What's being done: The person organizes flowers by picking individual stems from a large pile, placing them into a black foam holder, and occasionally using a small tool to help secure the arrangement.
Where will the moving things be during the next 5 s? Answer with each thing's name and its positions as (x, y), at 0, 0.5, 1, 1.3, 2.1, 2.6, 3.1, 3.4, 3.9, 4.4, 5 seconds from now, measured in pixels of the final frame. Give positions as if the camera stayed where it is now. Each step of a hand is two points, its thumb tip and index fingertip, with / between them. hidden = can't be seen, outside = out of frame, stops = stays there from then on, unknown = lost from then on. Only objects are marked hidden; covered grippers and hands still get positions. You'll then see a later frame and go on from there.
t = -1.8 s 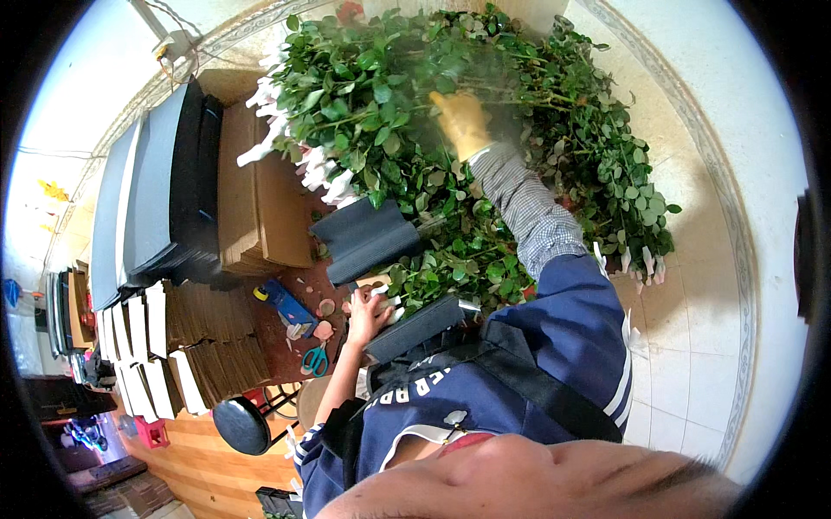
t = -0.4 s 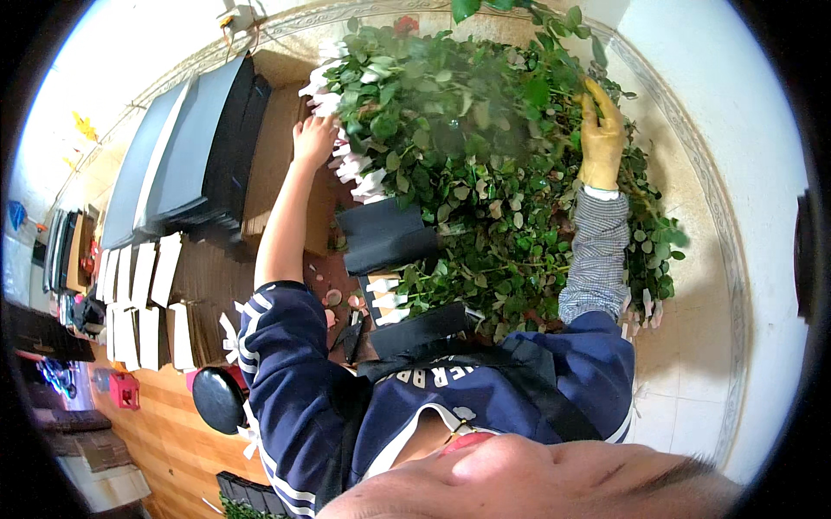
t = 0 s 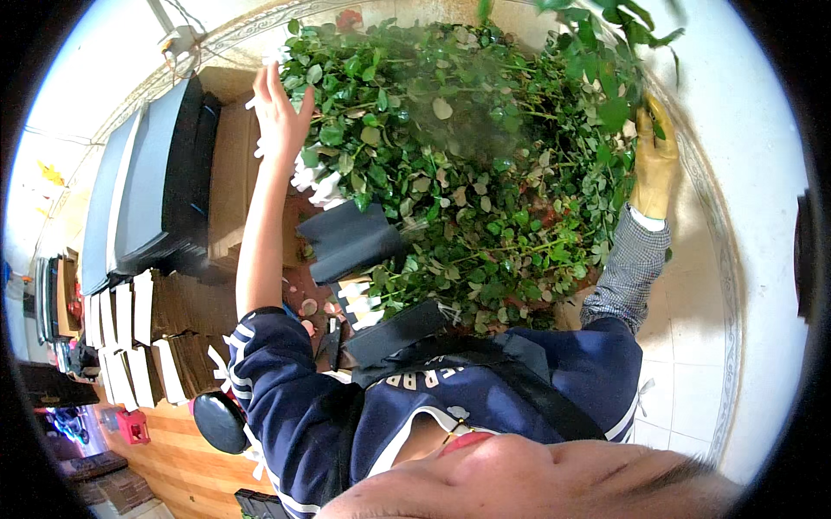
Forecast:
leafy rose stem with white-sleeved bud: (610, 65) (620, 153) (676, 322) (702, 454) (633, 479) (625, 408) (520, 416) (515, 419) (499, 404) (518, 400) (545, 394)
leafy rose stem with white-sleeved bud: hidden (465, 98) (522, 350) (569, 405) (575, 400) (511, 380) (468, 353) (452, 335) (430, 331) (425, 330) (433, 338)
left hand: (308, 90)/(272, 64) (302, 82)/(242, 61) (403, 274)/(429, 268) (450, 303)/(469, 299) (505, 325)/(525, 324) (446, 325)/(455, 319) (406, 344)/(408, 338) (380, 335)/(375, 332) (369, 319)/(361, 317) (378, 325)/(373, 323) (392, 317)/(388, 313)
right hand: (641, 114)/(645, 94) (641, 234)/(647, 209) (654, 371)/(660, 352) (694, 458)/(703, 447) (643, 481)/(645, 478) (595, 412)/(600, 405) (524, 388)/(523, 383) (517, 370)/(512, 366) (490, 390)/(488, 388) (465, 389)/(464, 396) (549, 392)/(551, 388)

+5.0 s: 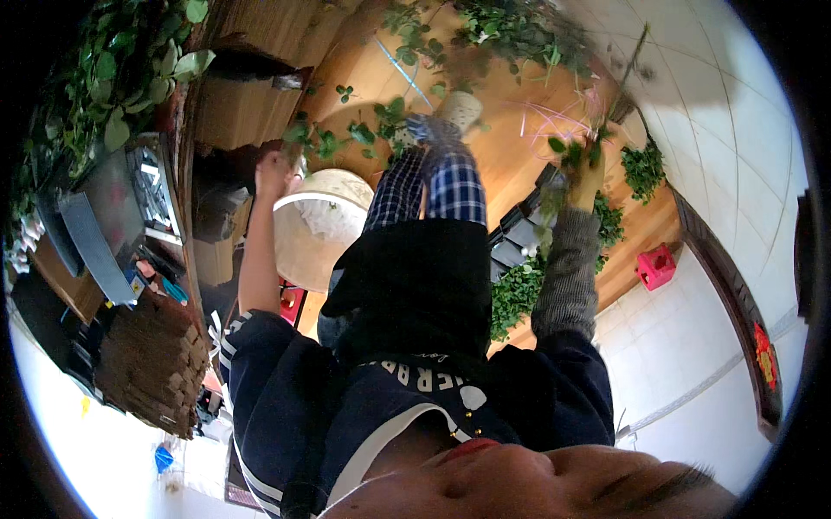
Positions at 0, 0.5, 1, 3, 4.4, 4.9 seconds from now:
leafy rose stem with white-sleeved bud: (580, 152) (579, 125) (267, 248) (156, 76) (30, 221) (30, 221)
leafy rose stem with white-sleeved bud: (364, 135) (305, 173) (238, 337) (162, 314) (178, 244) (96, 236)
left hand: (284, 157)/(281, 154) (264, 227)/(278, 212) (213, 366)/(210, 326) (174, 350)/(187, 338) (159, 297)/(171, 291) (112, 308)/(126, 295)
right hand: (586, 148)/(588, 138) (657, 86)/(641, 64) (539, 101)/(464, 56) outside (195, 207)/(187, 202) (69, 216)/(51, 211)

